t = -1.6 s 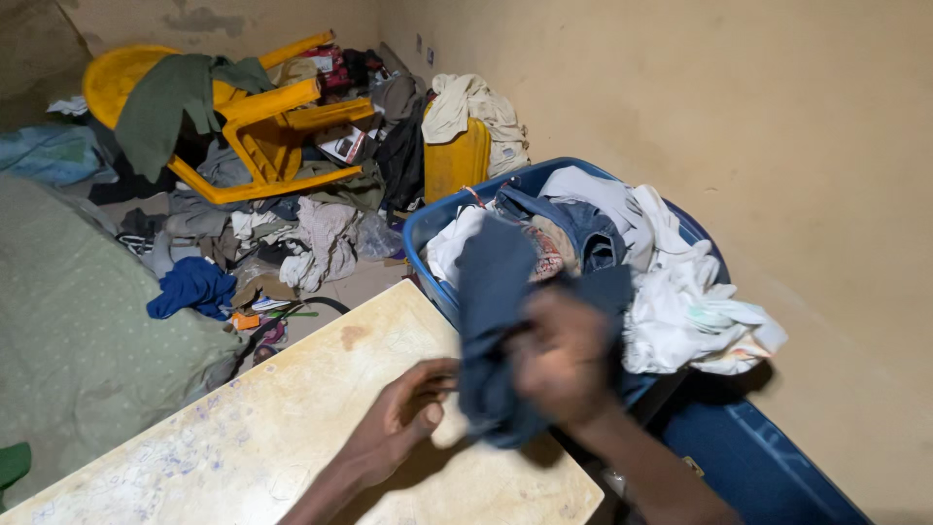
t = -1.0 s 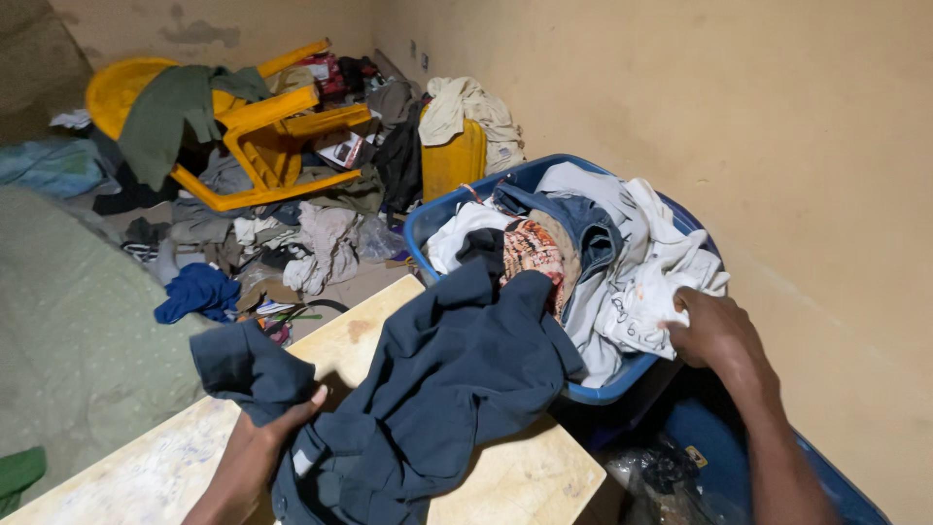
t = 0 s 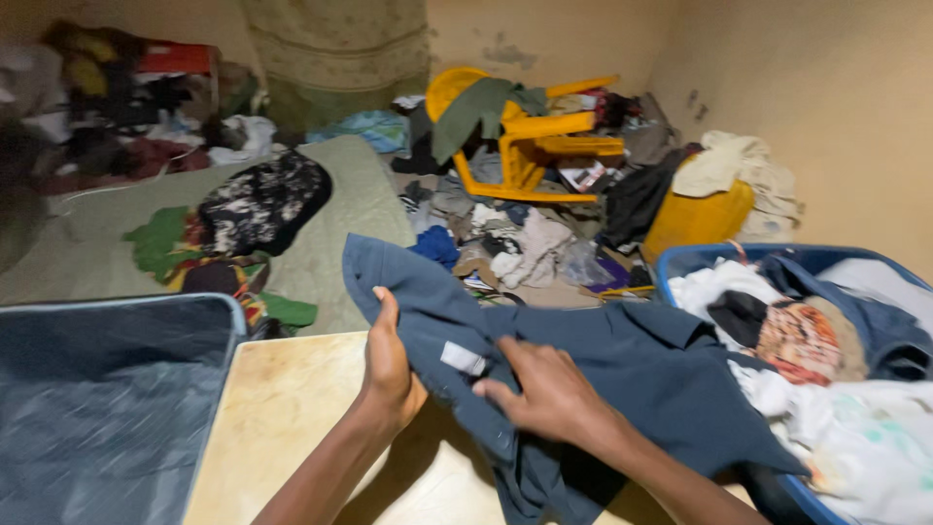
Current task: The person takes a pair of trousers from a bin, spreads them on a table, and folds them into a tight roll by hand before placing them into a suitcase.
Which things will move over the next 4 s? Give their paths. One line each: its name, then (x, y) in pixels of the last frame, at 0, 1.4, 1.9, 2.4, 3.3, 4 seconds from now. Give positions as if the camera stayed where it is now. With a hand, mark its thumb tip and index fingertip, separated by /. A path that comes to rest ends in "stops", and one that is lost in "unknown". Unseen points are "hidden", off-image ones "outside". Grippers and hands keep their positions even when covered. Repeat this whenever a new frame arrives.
dark blue-grey trousers: (598, 386) (419, 381) (424, 386) (423, 385) (432, 360) (428, 379)
left hand: (381, 285)/(446, 288) (434, 345)/(441, 331) (431, 334)/(432, 316) (426, 335)/(424, 314) (364, 308)/(380, 286) (392, 319)/(391, 300)
right hand: (483, 392)/(498, 342) (465, 329)/(459, 309) (443, 353)/(449, 324) (445, 335)/(455, 327) (481, 299)/(495, 258) (444, 371)/(440, 294)

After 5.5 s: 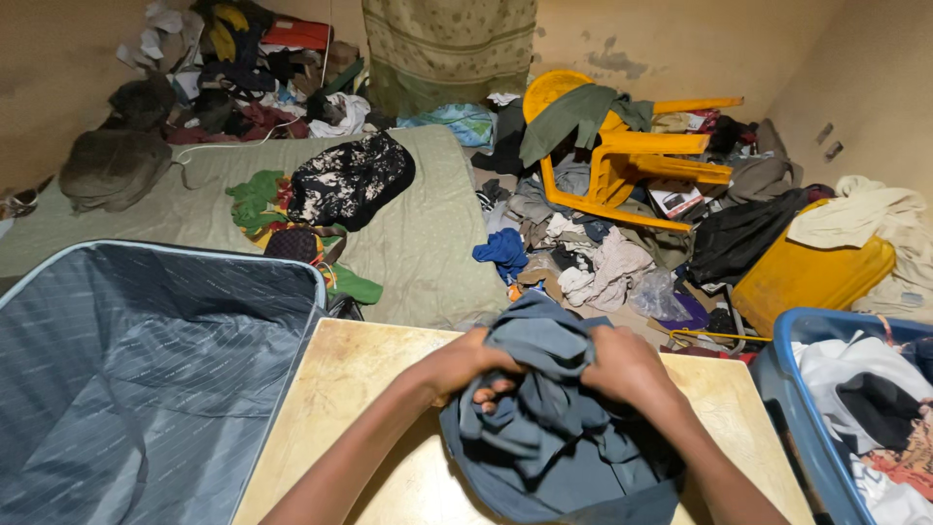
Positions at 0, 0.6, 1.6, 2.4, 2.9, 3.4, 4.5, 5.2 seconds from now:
dark blue-grey trousers: (554, 416) (548, 409) (556, 388) (547, 396) (555, 395) (536, 395) (534, 398) (522, 362)
left hand: (525, 367)/(530, 329) (524, 350)/(535, 332) (496, 338)/(519, 316) (496, 351)/(532, 323) (541, 434)/(564, 372) (510, 354)/(536, 329) (493, 333)/(513, 321) (480, 310)/(499, 293)
right hand: (577, 372)/(580, 339) (566, 391)/(546, 319) (636, 316)/(591, 311) (607, 313)/(583, 307) (598, 296)/(552, 308) (574, 338)/(575, 326) (572, 340)/(563, 332) (638, 293)/(621, 297)

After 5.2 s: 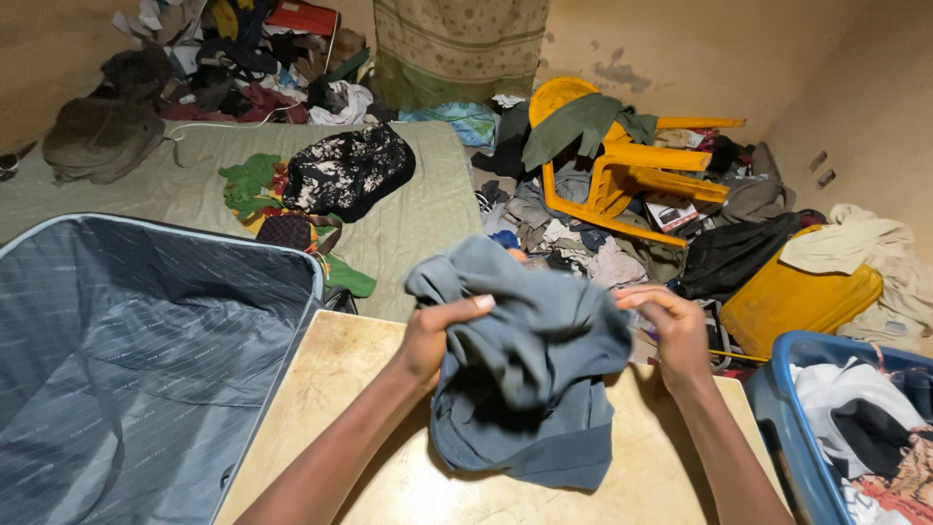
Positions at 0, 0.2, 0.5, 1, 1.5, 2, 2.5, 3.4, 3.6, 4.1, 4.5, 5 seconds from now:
dark blue-grey trousers: (522, 362) (532, 375) (536, 381) (518, 356) (521, 362) (547, 364) (558, 405) (528, 358) (541, 371) (544, 354) (508, 371) (534, 399)
left hand: (485, 307)/(504, 292) (539, 372)/(549, 346) (538, 350)/(540, 331) (464, 278)/(488, 281) (534, 332)/(520, 290) (498, 307)/(501, 288) (535, 382)/(530, 325) (491, 332)/(504, 304) (549, 411)/(559, 369) (422, 284)/(430, 262) (484, 327)/(497, 294) (507, 335)/(509, 302)
right hand: (639, 299)/(621, 302) (585, 348)/(567, 343) (608, 325)/(579, 322) (672, 281)/(687, 293) (531, 385)/(552, 314) (592, 321)/(607, 302) (592, 357)/(581, 330) (565, 380)/(564, 320) (549, 371)/(542, 327) (654, 354)/(635, 312) (564, 387)/(566, 303) (536, 428)/(538, 383)

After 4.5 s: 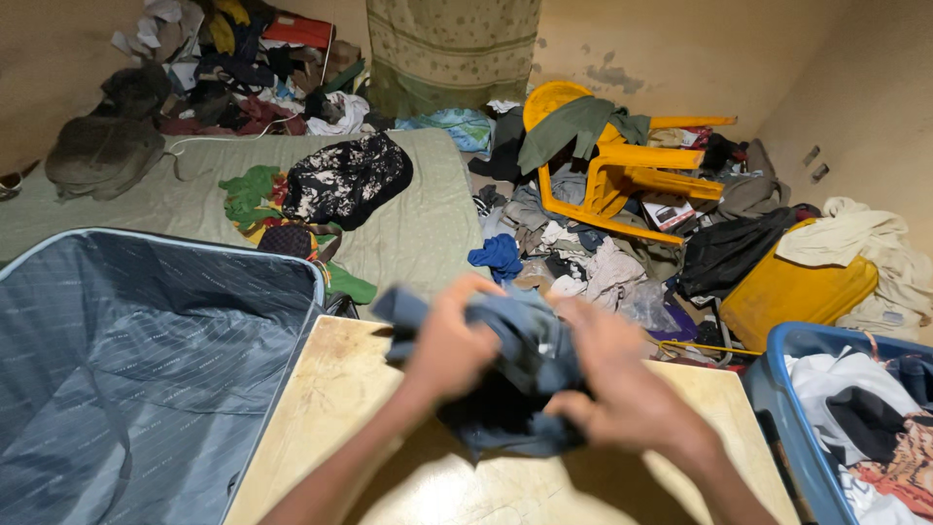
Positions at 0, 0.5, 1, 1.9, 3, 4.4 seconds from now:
dark blue-grey trousers: (510, 372) (536, 399) (553, 437) (528, 395) (505, 377) (507, 372)
left hand: (486, 329)/(498, 298) (509, 337)/(509, 305) (551, 391)/(555, 368) (482, 299)/(533, 346) (437, 273)/(459, 282) (451, 275)/(490, 273)
right hand: (566, 386)/(565, 303) (539, 427)/(540, 383) (562, 366)/(563, 334) (595, 337)/(602, 313) (625, 414)/(610, 413) (538, 390)/(523, 361)

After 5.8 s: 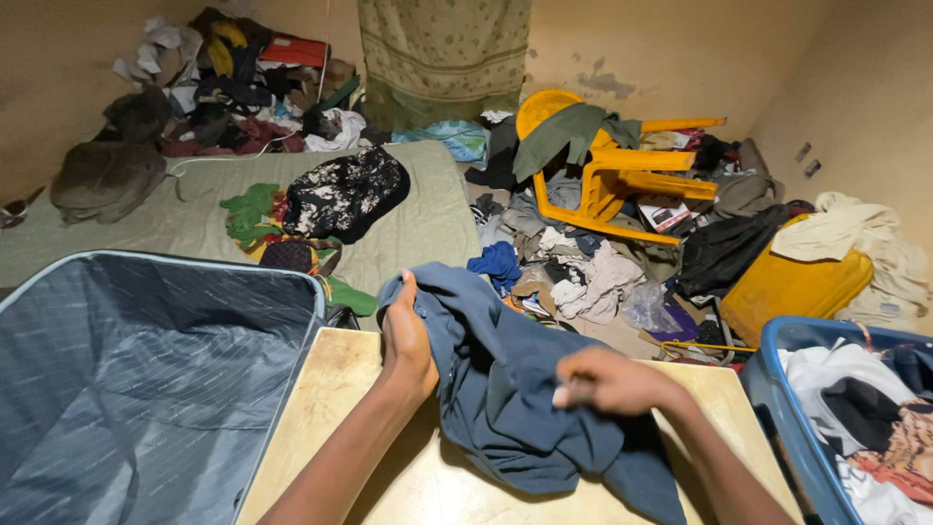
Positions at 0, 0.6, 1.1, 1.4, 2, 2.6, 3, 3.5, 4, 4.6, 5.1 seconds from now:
dark blue-grey trousers: (518, 391) (536, 389) (563, 394) (560, 392) (516, 293) (520, 314) (541, 383) (565, 369) (543, 415) (554, 399) (539, 467)
left hand: (403, 271)/(447, 273) (498, 319)/(536, 336) (536, 378)/(549, 318) (499, 344)/(492, 329) (370, 258)/(362, 249) (366, 253)/(360, 259) (363, 390)/(370, 351) (396, 347)/(382, 279) (374, 439)/(389, 401) (375, 416)/(363, 409) outside
right hand: (560, 396)/(579, 387) (522, 388)/(523, 324) (562, 363)/(554, 321) (555, 378)/(542, 325) (657, 293)/(643, 276) (682, 292)/(690, 288) (770, 400)/(771, 395) (783, 390)/(759, 375) (708, 469)/(709, 441) (744, 449)/(729, 421) outside

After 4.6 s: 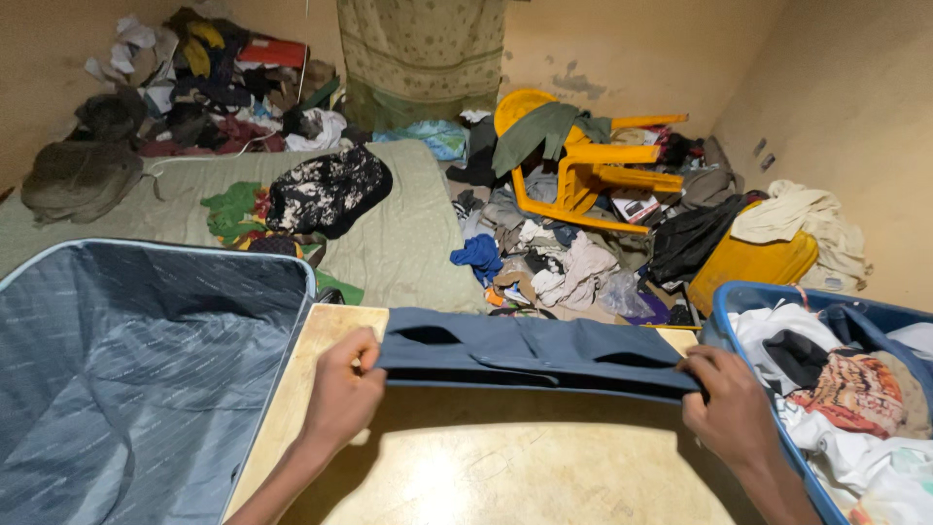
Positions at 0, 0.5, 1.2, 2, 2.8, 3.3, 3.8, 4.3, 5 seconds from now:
dark blue-grey trousers: (532, 354) (521, 418) (516, 422) (511, 412) (495, 420) (505, 415) (512, 412) (503, 414) (504, 401)
left hand: (371, 378)/(360, 370) outside/(370, 522) (409, 329)/(378, 341) (384, 295)/(376, 293) (383, 307)/(354, 287) (362, 294)/(362, 284) (375, 291)/(376, 278) (367, 282)/(354, 272) (697, 516)/(667, 478)
right hand: (698, 389)/(685, 367) outside/(681, 523) (630, 349)/(646, 339) (655, 312)/(650, 320) (607, 355)/(623, 357) (654, 335)/(650, 341) (652, 321)/(632, 328) (642, 325)/(630, 329) (664, 344)/(647, 305)

